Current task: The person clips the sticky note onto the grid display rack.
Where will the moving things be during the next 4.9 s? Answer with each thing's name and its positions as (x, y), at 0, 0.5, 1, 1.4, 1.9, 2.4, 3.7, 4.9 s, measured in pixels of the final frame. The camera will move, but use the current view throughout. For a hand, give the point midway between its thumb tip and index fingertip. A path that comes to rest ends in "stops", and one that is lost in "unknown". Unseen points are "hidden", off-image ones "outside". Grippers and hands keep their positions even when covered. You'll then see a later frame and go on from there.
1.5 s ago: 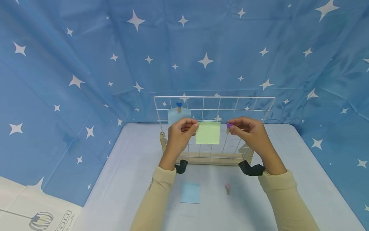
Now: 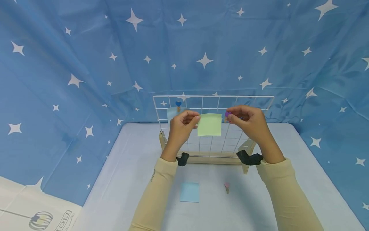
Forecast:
green sticky note: (209, 124) (209, 122) (209, 121) (209, 120) stops
purple heart clothespin: (227, 116) (225, 113) (222, 111) (221, 108) (217, 106) (212, 106) stops
left hand: (203, 116) (202, 113) (202, 112) (202, 111) (203, 110) (203, 110) (199, 115) (198, 134)
right hand: (230, 115) (228, 112) (226, 110) (226, 107) (223, 104) (216, 104) (224, 111) (230, 131)

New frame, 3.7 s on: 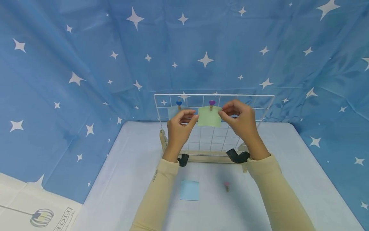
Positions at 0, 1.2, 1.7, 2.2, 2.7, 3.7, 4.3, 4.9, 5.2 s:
left hand: (200, 114) (199, 133) (199, 138) (197, 144) (195, 149) (191, 159) (190, 164) (190, 168) (189, 169)
right hand: (225, 111) (230, 131) (234, 138) (235, 144) (237, 151) (238, 160) (238, 164) (237, 168) (237, 169)

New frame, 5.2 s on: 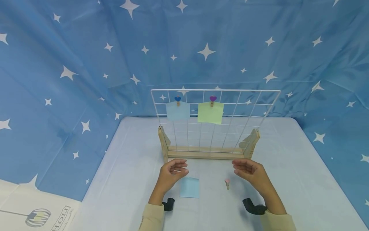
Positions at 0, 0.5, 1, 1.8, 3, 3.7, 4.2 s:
pink heart clothespin: (227, 184) (227, 184) (227, 184) (227, 184) (228, 182) (231, 177) (232, 175)
left hand: (189, 167) (189, 170) (188, 172) (185, 174) (185, 178) (184, 174) (186, 174)
right hand: (238, 167) (236, 170) (235, 172) (233, 176) (231, 184) (233, 177) (234, 174)

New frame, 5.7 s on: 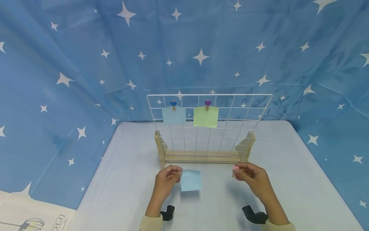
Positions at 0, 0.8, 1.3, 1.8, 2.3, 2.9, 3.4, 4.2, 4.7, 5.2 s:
light blue sticky note: (191, 180) (195, 175) (196, 174) (200, 172) (203, 171) (207, 169) (210, 168) (214, 164) (214, 161) (217, 160)
pink heart clothespin: (235, 171) (240, 168) (242, 166) (244, 165) (246, 164) (247, 158) (245, 154) (244, 150) (242, 148) (246, 141)
left hand: (184, 172) (187, 167) (189, 165) (193, 162) (196, 161) (200, 159) (203, 158) (207, 154) (208, 151) (210, 150)
right hand: (238, 169) (243, 167) (246, 165) (248, 163) (249, 162) (250, 157) (248, 153) (246, 148) (245, 145) (248, 139)

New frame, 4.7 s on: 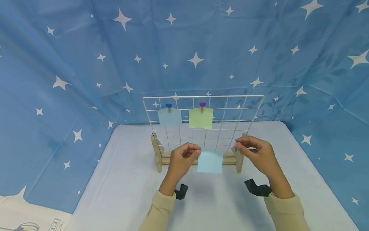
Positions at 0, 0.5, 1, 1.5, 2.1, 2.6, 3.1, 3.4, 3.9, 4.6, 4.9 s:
light blue sticky note: (210, 161) (212, 161) (213, 158) (213, 154) (215, 150) (217, 148) (219, 145) (221, 143) (223, 139) (228, 134) (229, 131)
pink heart clothespin: (237, 148) (240, 141) (241, 139) (241, 137) (241, 134) (243, 132) (246, 127) (247, 125) (248, 122) (250, 119) (251, 117)
left hand: (203, 151) (205, 150) (206, 149) (206, 145) (208, 141) (210, 138) (213, 134) (214, 133) (217, 129) (221, 124) (223, 121)
right hand: (239, 145) (242, 139) (244, 137) (244, 134) (245, 132) (246, 130) (250, 125) (250, 123) (251, 120) (253, 116) (254, 114)

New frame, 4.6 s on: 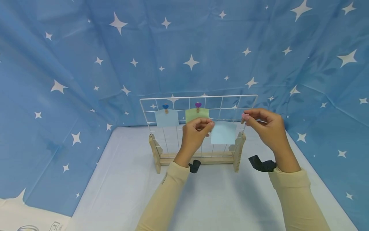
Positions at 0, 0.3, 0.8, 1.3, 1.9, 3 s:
light blue sticky note: (224, 133) (225, 130) (226, 128) (227, 125) (228, 122) (229, 119)
pink heart clothespin: (244, 118) (245, 116) (246, 114) (245, 111) (243, 107) (236, 105)
left hand: (217, 123) (218, 121) (220, 118) (221, 115) (222, 113) (223, 109)
right hand: (247, 115) (248, 113) (249, 110) (248, 108) (246, 104) (242, 102)

